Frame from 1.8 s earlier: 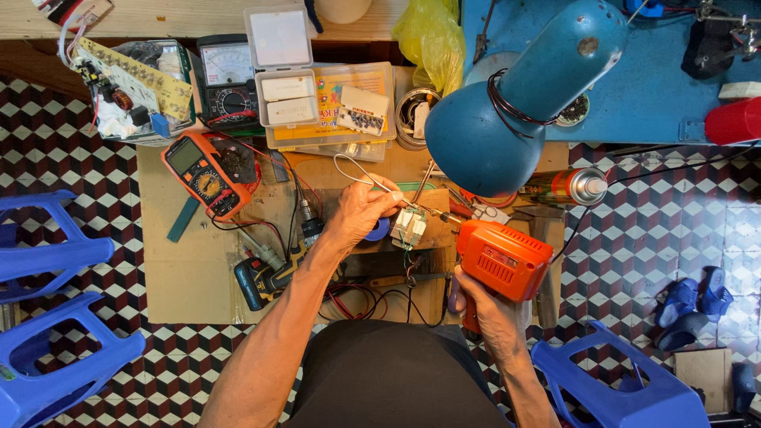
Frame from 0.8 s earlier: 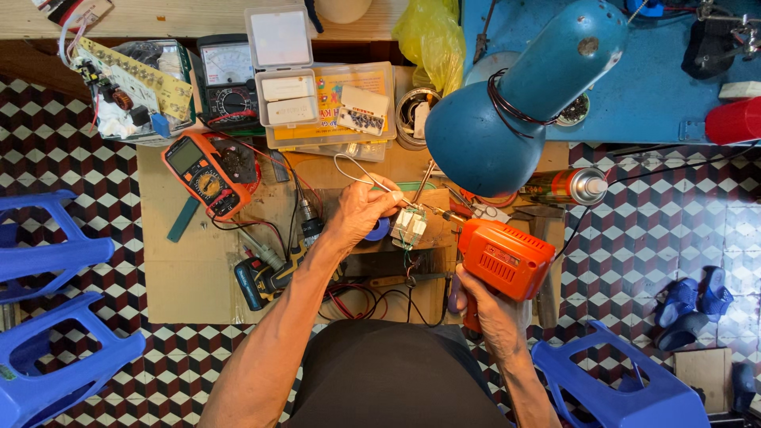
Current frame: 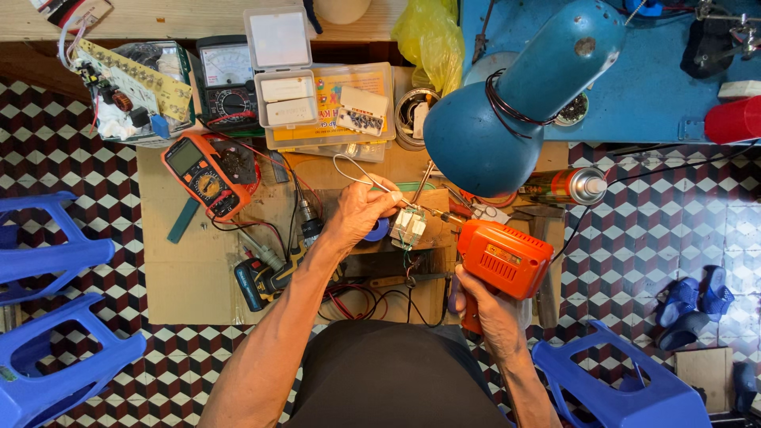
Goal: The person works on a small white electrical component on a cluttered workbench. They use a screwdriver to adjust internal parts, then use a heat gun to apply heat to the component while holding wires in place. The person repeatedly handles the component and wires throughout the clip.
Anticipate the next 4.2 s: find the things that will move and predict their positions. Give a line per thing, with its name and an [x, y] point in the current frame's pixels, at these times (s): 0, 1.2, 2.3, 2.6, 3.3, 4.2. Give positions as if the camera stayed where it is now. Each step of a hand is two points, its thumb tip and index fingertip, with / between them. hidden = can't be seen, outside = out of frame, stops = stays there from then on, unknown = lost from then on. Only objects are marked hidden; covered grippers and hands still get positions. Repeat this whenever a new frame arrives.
orange soldering gun: [503, 260] [523, 266] [598, 252] [628, 191] [630, 128] [657, 115]
right hand: [462, 274]/[461, 272] [476, 275]/[477, 258] [545, 261]/[548, 239] [619, 205]/[647, 198] [631, 148]/[653, 131] [599, 201]/[636, 180]

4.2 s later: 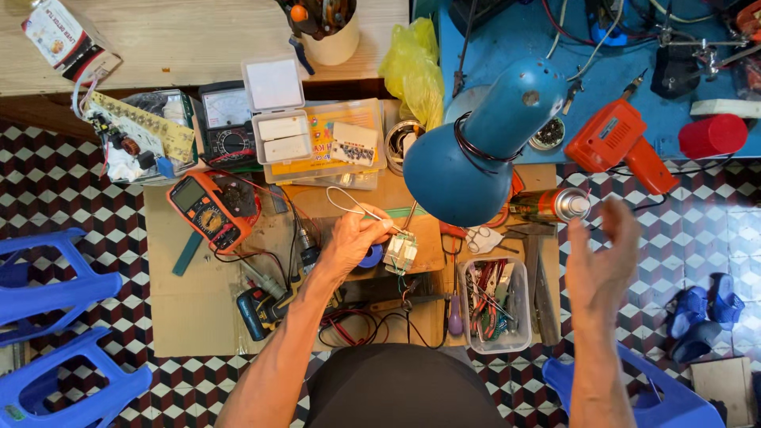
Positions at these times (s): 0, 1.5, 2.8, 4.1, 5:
thin white looped wire: [357, 206] [361, 202] [335, 213] [442, 277] hidden
left hand: [385, 223]/[385, 219] [393, 220]/[392, 215] [375, 223]/[375, 219] [332, 300]/[336, 283] [373, 279]/[374, 244]
right hand: [575, 224]/[608, 201] [481, 297]/[498, 274] [477, 303]/[484, 283] [438, 295]/[442, 280] [441, 264]/[435, 264]

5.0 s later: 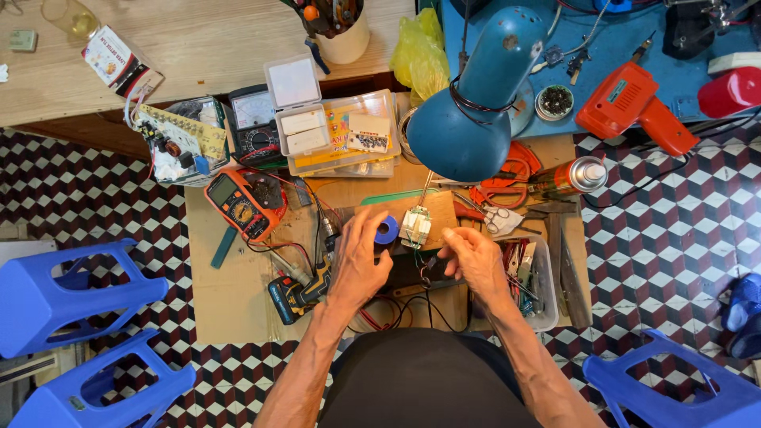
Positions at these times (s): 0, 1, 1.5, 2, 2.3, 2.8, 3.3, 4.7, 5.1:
small white motor with metal shaft: [416, 227] [416, 227] [416, 227] [416, 227] [416, 227] [404, 227] [429, 221] [449, 227] [447, 231]
small blue spool: [384, 229] [363, 234] [322, 230] [339, 223] stops
left hand: [383, 250]/[383, 214] [361, 244]/[349, 217] [318, 232]/[302, 214] [332, 227]/[321, 203] [405, 245]/[375, 217] [420, 231]/[401, 207] [433, 227]/[431, 207] [420, 211]/[431, 205] [414, 207]/[422, 211]
right hand: [449, 235]/[444, 238] [379, 230]/[388, 195] [449, 253]/[459, 228] [454, 269]/[460, 253] [448, 260]/[452, 245] [455, 235]/[455, 225] [446, 227]/[444, 213] [444, 235]/[460, 209] [437, 240]/[455, 208]

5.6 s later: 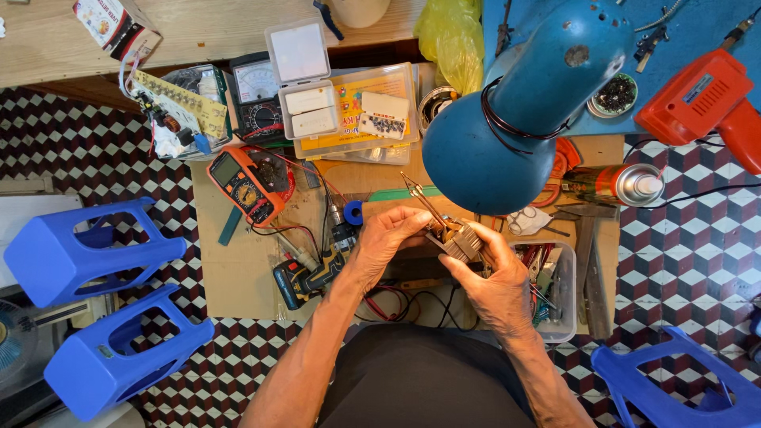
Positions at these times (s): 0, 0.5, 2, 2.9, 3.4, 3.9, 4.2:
small white motor with metal shaft: [459, 241] [458, 242] [435, 245] [425, 243] stops
left hand: [422, 215]/[432, 221] [421, 217]/[430, 222] [444, 249]/[420, 217] [407, 236]/[406, 230] [414, 233]/[408, 227] stops
right hand: [444, 260]/[466, 225] [442, 262]/[464, 224] [458, 265]/[458, 242] [409, 261]/[439, 232] [439, 234]/[433, 222] [439, 227]/[435, 218] [439, 225]/[433, 218]

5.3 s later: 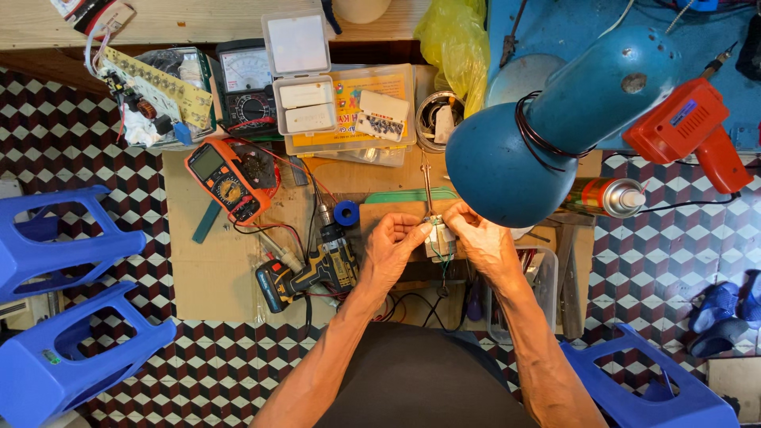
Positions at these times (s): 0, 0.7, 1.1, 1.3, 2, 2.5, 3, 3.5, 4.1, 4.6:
left hand: [427, 228]/[417, 223] [425, 226]/[417, 220] [430, 210]/[431, 208] [435, 209]/[434, 208] [435, 210]/[437, 206] [431, 219]/[431, 203] [443, 242]/[427, 215] [439, 243]/[428, 216] stops
right hand: [448, 214]/[446, 223] [455, 218]/[450, 216] [430, 254]/[458, 225] [430, 253]/[458, 225] [433, 252]/[456, 225] [451, 254]/[469, 229] [449, 274]/[452, 266] [448, 269]/[447, 270] [454, 256]/[459, 245] [443, 236]/[460, 227]

